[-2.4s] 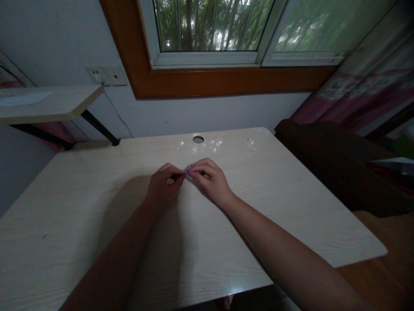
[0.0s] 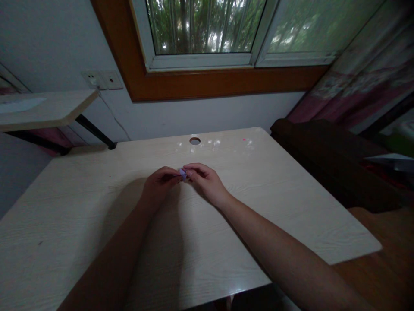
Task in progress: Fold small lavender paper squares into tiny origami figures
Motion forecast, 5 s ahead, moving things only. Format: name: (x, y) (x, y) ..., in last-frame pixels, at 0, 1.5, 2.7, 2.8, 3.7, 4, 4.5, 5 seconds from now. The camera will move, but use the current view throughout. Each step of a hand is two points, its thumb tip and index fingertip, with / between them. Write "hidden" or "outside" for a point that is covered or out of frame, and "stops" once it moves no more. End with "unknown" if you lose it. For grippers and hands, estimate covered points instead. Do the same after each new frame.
right hand: (188, 172)/(185, 168) (187, 176)/(186, 166) (188, 177)/(183, 174) (187, 178)/(183, 174) (183, 179)/(185, 172) (184, 179)/(184, 176) (186, 176)/(185, 175) (187, 173)/(186, 174)

